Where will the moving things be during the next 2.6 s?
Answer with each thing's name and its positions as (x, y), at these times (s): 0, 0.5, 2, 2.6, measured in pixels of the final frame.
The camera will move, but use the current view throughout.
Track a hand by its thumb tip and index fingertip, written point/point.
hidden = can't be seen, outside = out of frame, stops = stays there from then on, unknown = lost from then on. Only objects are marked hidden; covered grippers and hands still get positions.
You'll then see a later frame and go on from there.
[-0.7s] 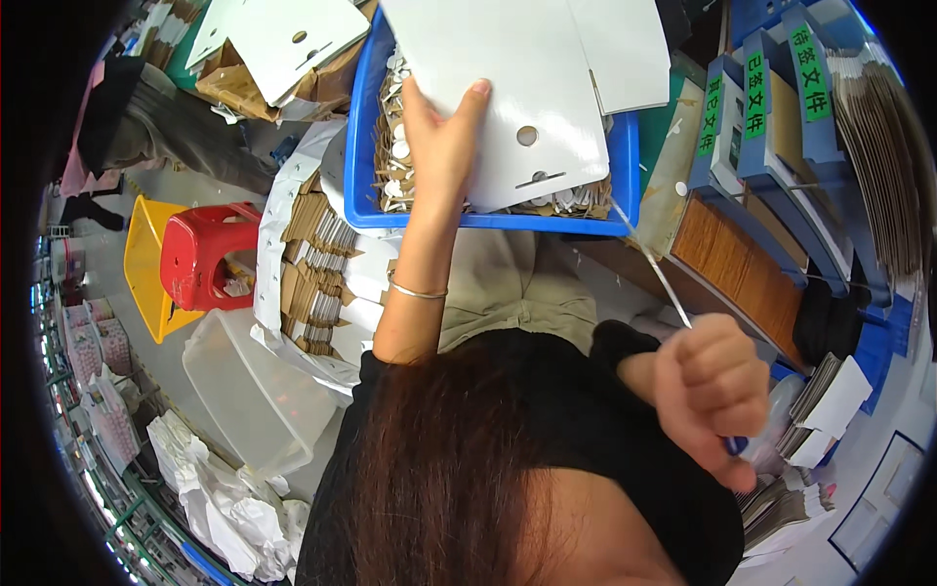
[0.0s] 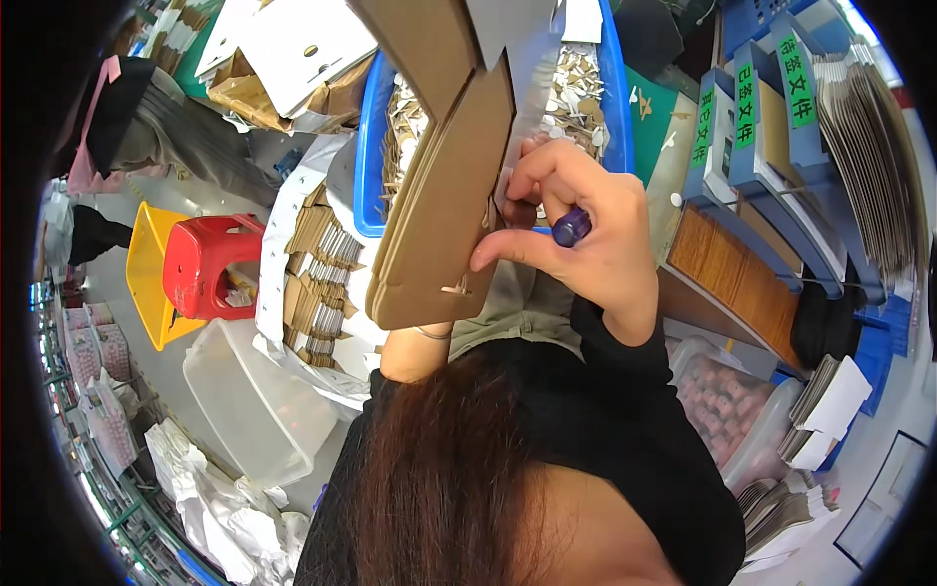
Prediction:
stack of white die-cut cardboard sheets: (444, 161) (509, 99) (304, 25) (304, 25)
blue-handled screwdriver: (562, 220) (593, 245) (712, 544) (717, 348)
left hand: (458, 139)/(511, 121) (465, 137)/(500, 123) (460, 8)/(419, 25) (459, 7)/(414, 11)
right hand: (485, 241)/(517, 201) (565, 227)/(564, 213) (702, 375)/(715, 374) (666, 316)/(689, 321)

